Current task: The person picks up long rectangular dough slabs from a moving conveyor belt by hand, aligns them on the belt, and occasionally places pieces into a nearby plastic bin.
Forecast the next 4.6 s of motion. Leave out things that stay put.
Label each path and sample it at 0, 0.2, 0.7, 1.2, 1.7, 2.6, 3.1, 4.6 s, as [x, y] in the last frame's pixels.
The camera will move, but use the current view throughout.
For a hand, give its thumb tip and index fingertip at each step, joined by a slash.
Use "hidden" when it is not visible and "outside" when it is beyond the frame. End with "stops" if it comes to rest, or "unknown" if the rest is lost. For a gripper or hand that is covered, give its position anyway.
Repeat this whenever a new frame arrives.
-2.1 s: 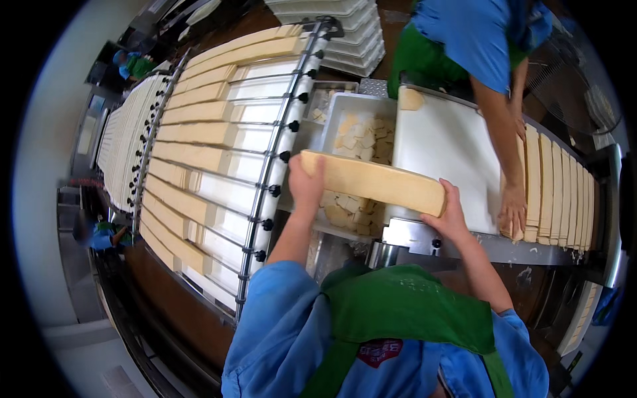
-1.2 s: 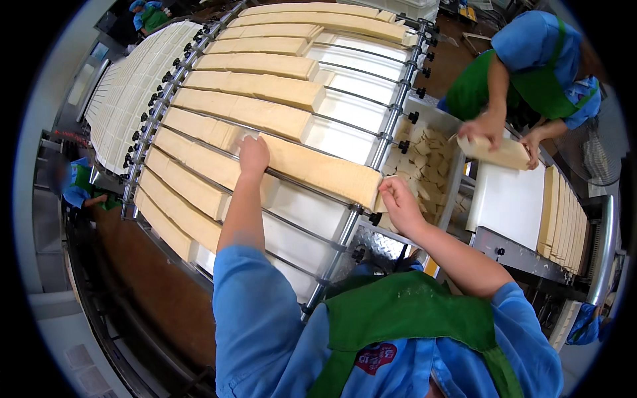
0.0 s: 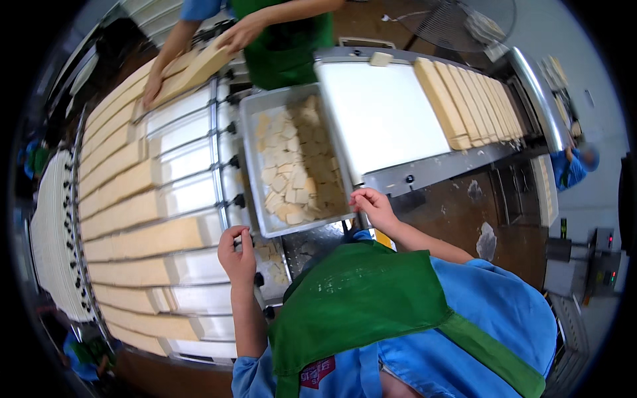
long dough slab: [440, 101] [440, 101] [440, 101] [438, 104] [441, 102] [380, 136] [271, 269] [206, 308]
left hand: [245, 231]/[245, 230] [289, 198]/[289, 197] [386, 136]/[385, 134] [403, 70]/[392, 68] [428, 81]/[419, 62] [340, 135]/[313, 134] [181, 282]/[187, 278] [162, 290]/[163, 294]
right hand: [357, 197]/[351, 195] [404, 172]/[399, 170] [446, 147]/[450, 146] [433, 153]/[450, 151] [442, 155]/[454, 150] [413, 158]/[414, 130] [341, 246]/[326, 224] [266, 289]/[250, 274]

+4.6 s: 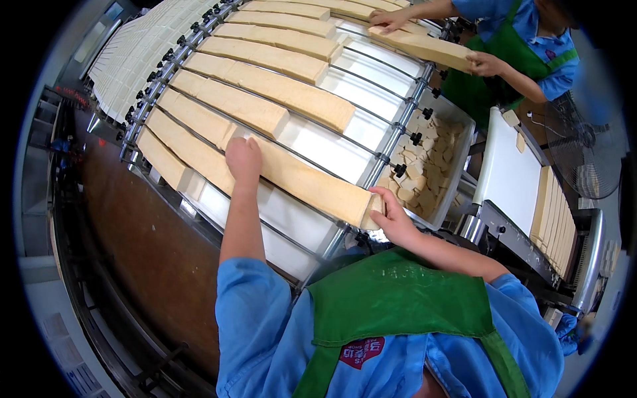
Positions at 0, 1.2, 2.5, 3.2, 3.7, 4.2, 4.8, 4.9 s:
long dough slab: [309, 182] [256, 151] stops
long dough slab: [541, 206] [541, 206] [541, 206] [541, 206] [544, 192] [535, 180] [498, 167] [493, 166]
small stack of dough squares: hidden [171, 159] [413, 176] hidden hidden hidden hidden hidden
small dough end piece: [374, 211] [325, 198] [421, 185] hidden hidden hidden hidden hidden
left hand: [252, 140]/[247, 145] [170, 159]/[165, 155] [411, 179]/[410, 160] [466, 169]/[463, 166] [534, 169]/[539, 158] [518, 151]/[516, 131] [444, 131]/[426, 119] [431, 126]/[413, 117]
right hand: [371, 212]/[369, 189] [328, 201]/[322, 188] [461, 217]/[457, 213] [521, 233]/[523, 233] [513, 229]/[518, 230] [512, 223]/[515, 218] [495, 209]/[503, 186] [493, 206]/[499, 185]

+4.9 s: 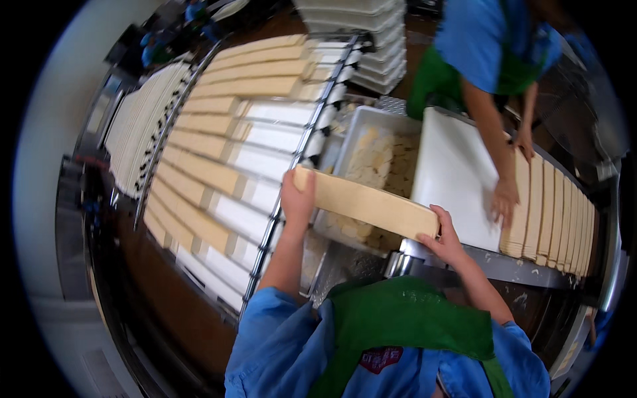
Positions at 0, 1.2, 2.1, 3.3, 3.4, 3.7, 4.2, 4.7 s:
long dough slab: [366, 203] [197, 275] [194, 265] [177, 248] stops
long dough slab: hidden [510, 202] [510, 202] [510, 202] [510, 202] [510, 202] [509, 188] [486, 187]
small dough end piece: hidden [234, 300] [217, 287] hidden hidden hidden hidden hidden
left hand: [310, 175]/[297, 171] [182, 240]/[182, 245] [173, 246]/[166, 246] [296, 225]/[298, 222] [331, 212]/[334, 210] [426, 195]/[427, 194] [498, 163]/[498, 154] [470, 147]/[460, 122]
right hand: [422, 235]/[429, 208] [236, 298]/[236, 296] [220, 286]/[219, 282] [431, 251]/[429, 248] [468, 251]/[470, 247] [497, 248]/[504, 247] [482, 240]/[492, 236] [471, 239]/[483, 227]

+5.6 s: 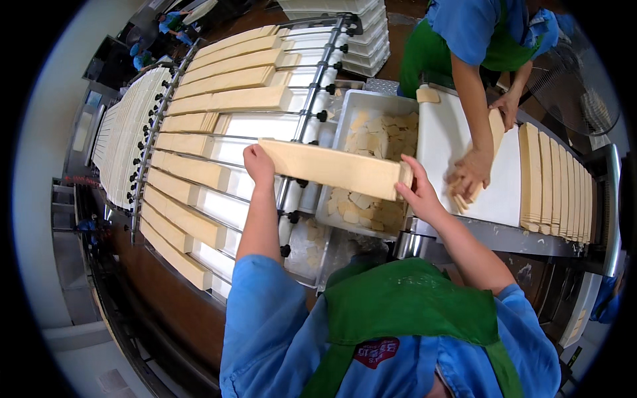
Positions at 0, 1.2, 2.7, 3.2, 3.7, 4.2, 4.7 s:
long dough slab: [335, 169] [222, 151] stops
long dough slab: [530, 177] [530, 177] [537, 172] [491, 168] [429, 176] [265, 229] [225, 219]
small dough end piece: [405, 179] [364, 187] hidden hidden hidden hidden hidden
small dough end piece: hidden hidden hidden hidden hidden [334, 243] [283, 229]
left hand: [256, 143]/[259, 145] [290, 206]/[294, 203] [515, 140]/[513, 118] [444, 129]/[420, 115] [372, 151]/[346, 144] [217, 197]/[219, 193] [203, 201]/[203, 192]
right hand: [399, 183]/[404, 156] [377, 193]/[376, 188] [502, 219]/[515, 219] [487, 214]/[496, 200] [454, 211]/[468, 181] [332, 249]/[328, 226] [281, 229]/[278, 221]

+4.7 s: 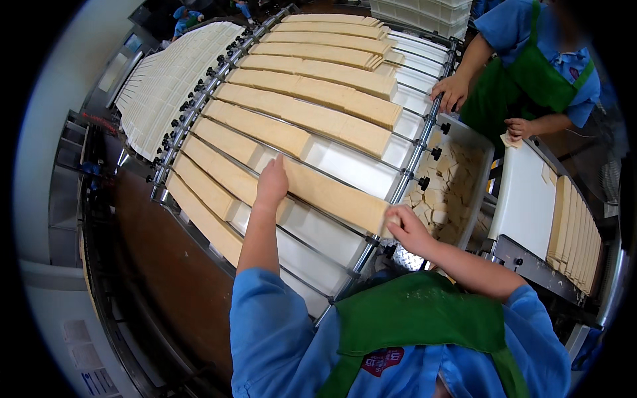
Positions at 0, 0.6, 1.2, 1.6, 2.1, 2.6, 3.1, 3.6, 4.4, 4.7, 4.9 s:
long dough slab: [333, 196] [292, 172] stops
long dough slab: [559, 221] [559, 221] [559, 221] [559, 221] [551, 212] [543, 214] [517, 216] [442, 217] [281, 246] [264, 232] [264, 232]
small dough end piece: [390, 223] [403, 228] hidden hidden hidden hidden hidden hidden hidden hidden hidden
small dough end piece: hidden hidden hidden hidden hidden hidden hidden [490, 237] [331, 276] [323, 264] [381, 267]
left hand: [282, 169]/[282, 160] [360, 206]/[359, 199] [466, 209]/[466, 205] [516, 212]/[516, 210] [542, 189]/[544, 180] [545, 184]/[543, 162] [498, 186]/[484, 173] [360, 173]/[354, 174] [261, 223]/[253, 219] [293, 227]/[291, 225] [309, 234]/[309, 232]
right hand: [389, 223]/[386, 213] [413, 215]/[406, 216] [508, 253]/[506, 249] [537, 261]/[540, 262] [532, 254]/[541, 254] [532, 256]/[542, 252] [524, 250]/[535, 231] [486, 239]/[489, 218] [337, 280]/[328, 268] [333, 267]/[325, 260] [390, 257]/[383, 259]

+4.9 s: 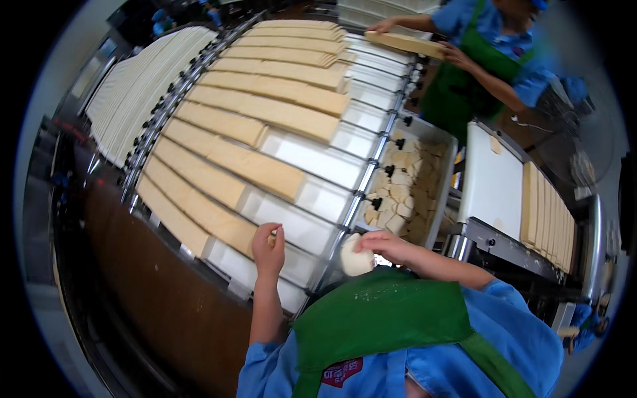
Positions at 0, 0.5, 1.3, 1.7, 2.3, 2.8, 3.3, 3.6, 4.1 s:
long dough slab: [529, 204] [529, 204] [529, 204] [529, 204] [502, 193] [483, 189] [383, 181] [339, 165] [319, 159]
left hand: [281, 227]/[280, 224] [365, 193]/[371, 193] [498, 190]/[497, 189] [524, 176]/[525, 163] [483, 160]/[471, 142] [450, 167]/[430, 154] [304, 144]/[300, 150] [279, 136]/[273, 144] [277, 140]/[267, 141]
right hand: [364, 243]/[357, 247] [452, 244]/[448, 240] [512, 240]/[518, 243] [510, 241]/[519, 242] [502, 231]/[506, 224] [496, 219]/[505, 201] [436, 202]/[434, 186] [400, 184]/[397, 175] [379, 186]/[379, 174]

